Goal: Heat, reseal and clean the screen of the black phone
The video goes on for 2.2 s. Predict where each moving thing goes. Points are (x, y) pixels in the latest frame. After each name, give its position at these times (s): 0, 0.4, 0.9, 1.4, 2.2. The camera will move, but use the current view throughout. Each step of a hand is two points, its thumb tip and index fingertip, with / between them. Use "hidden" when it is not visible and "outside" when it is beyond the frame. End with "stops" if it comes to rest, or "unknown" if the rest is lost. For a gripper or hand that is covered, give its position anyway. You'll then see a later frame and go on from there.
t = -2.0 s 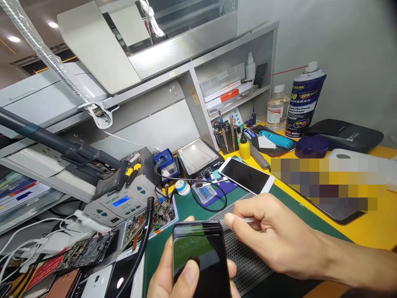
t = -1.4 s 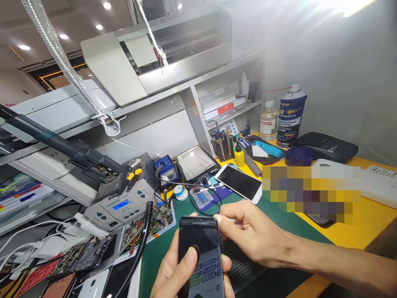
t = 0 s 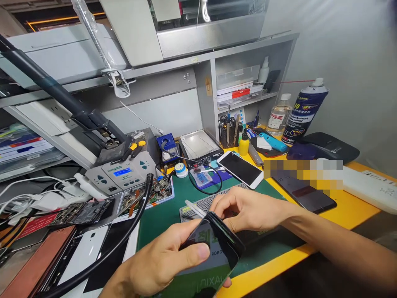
black phone: (208, 263) (207, 274) (205, 275) (202, 261) (177, 201)
white flexible plastic ring: (196, 209) (201, 209) (201, 205) (206, 196) (229, 204)
left hand: (216, 248)/(228, 244) (221, 265)/(238, 261) (220, 264)/(232, 265) (207, 250)/(213, 220) (159, 222)/(195, 181)
right hand: (220, 235)/(219, 237) (215, 233)/(211, 233) (213, 226)/(206, 229) (215, 216)/(204, 221) (231, 191)/(225, 221)

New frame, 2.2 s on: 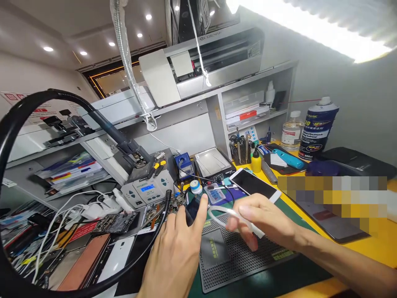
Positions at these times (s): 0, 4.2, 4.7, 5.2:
white flexible plastic ring: (234, 220) (249, 220) hidden hidden
right hand: (235, 208)/(233, 236) (231, 221)/(253, 234) (230, 216)/(252, 230) (230, 217)/(241, 237)

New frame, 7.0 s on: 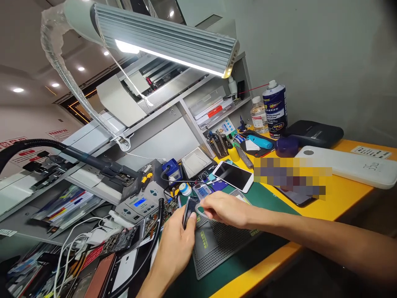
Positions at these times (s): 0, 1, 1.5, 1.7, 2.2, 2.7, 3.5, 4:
black phone: (188, 217) (183, 246) (174, 259) (179, 262) (175, 253) (172, 273) (173, 289) (171, 296)
white flexible plastic ring: (212, 217) (203, 204) (204, 206) (204, 203) (189, 227) (191, 223) hidden hidden
left hand: (199, 211)/(202, 212) (186, 218)/(190, 220) (176, 231)/(187, 228) (184, 237)/(195, 238) (182, 248)/(190, 233) (177, 253)/(187, 249) (177, 256)/(191, 251) (176, 268)/(190, 258)

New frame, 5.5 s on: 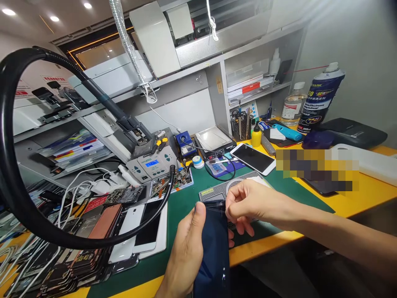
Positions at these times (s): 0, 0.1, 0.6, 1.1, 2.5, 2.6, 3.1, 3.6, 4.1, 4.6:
black phone: (213, 252) (213, 253) (211, 249) (211, 248) (228, 269) (229, 270) (230, 272) (231, 275) (232, 279) (233, 280)
left hand: (205, 199)/(222, 207) (203, 199)/(222, 210) (210, 203)/(220, 223) (212, 206)/(218, 228) (219, 217)/(241, 244) (220, 218)/(242, 246) (225, 219)/(243, 245) (222, 222)/(245, 259) (217, 225)/(254, 273) (216, 223)/(256, 272)
right hand: (232, 218)/(233, 218) (233, 219)/(234, 219) (232, 219)/(236, 224) (222, 215)/(236, 216) (243, 242)/(229, 220) (245, 242)/(230, 221) (245, 243)/(233, 226) (244, 248)/(236, 233) (248, 254)/(234, 252) (245, 242)/(237, 251)

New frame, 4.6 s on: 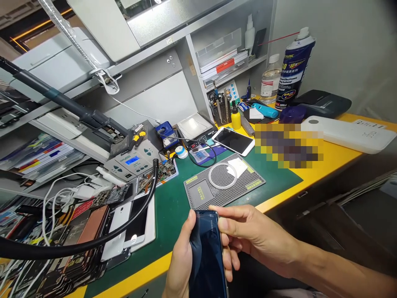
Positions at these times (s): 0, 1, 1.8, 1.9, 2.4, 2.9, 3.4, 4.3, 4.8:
black phone: (207, 257) (216, 262) (217, 271) (219, 270) (217, 272) (217, 271) (211, 259) (187, 258) (181, 249)
left hand: (195, 208)/(229, 245) (194, 218)/(208, 217) (188, 228)/(194, 217) (190, 229)/(195, 219) (190, 221)/(198, 212) (227, 255)/(230, 234) (217, 254)/(226, 231) (201, 248)/(204, 214) (198, 247)/(205, 211)
right hand: (216, 222)/(210, 231) (202, 221)/(208, 209) (203, 220)/(215, 219) (201, 220)/(216, 220) (202, 223)/(211, 223) (201, 237)/(199, 231) (206, 238)/(207, 240) (216, 263)/(211, 266) (211, 245)/(202, 256)

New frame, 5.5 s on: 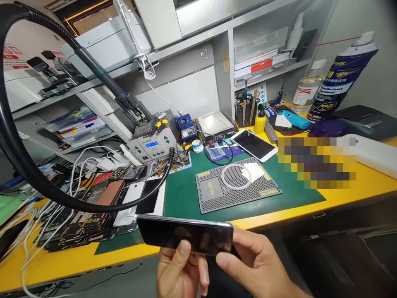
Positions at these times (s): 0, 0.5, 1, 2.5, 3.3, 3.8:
black phone: (185, 235) (181, 245) (185, 241) (189, 216) (190, 212) (191, 210)
left hand: (187, 240)/(195, 236) (181, 254)/(184, 235) (187, 246)/(189, 243) (201, 216)/(195, 227) (200, 212)/(198, 221) (200, 210)/(198, 219)
right hand: (218, 259)/(207, 240) (230, 257)/(222, 241) (229, 231)/(231, 248) (219, 225)/(218, 227) (218, 232)/(217, 207) (216, 244)/(219, 201)

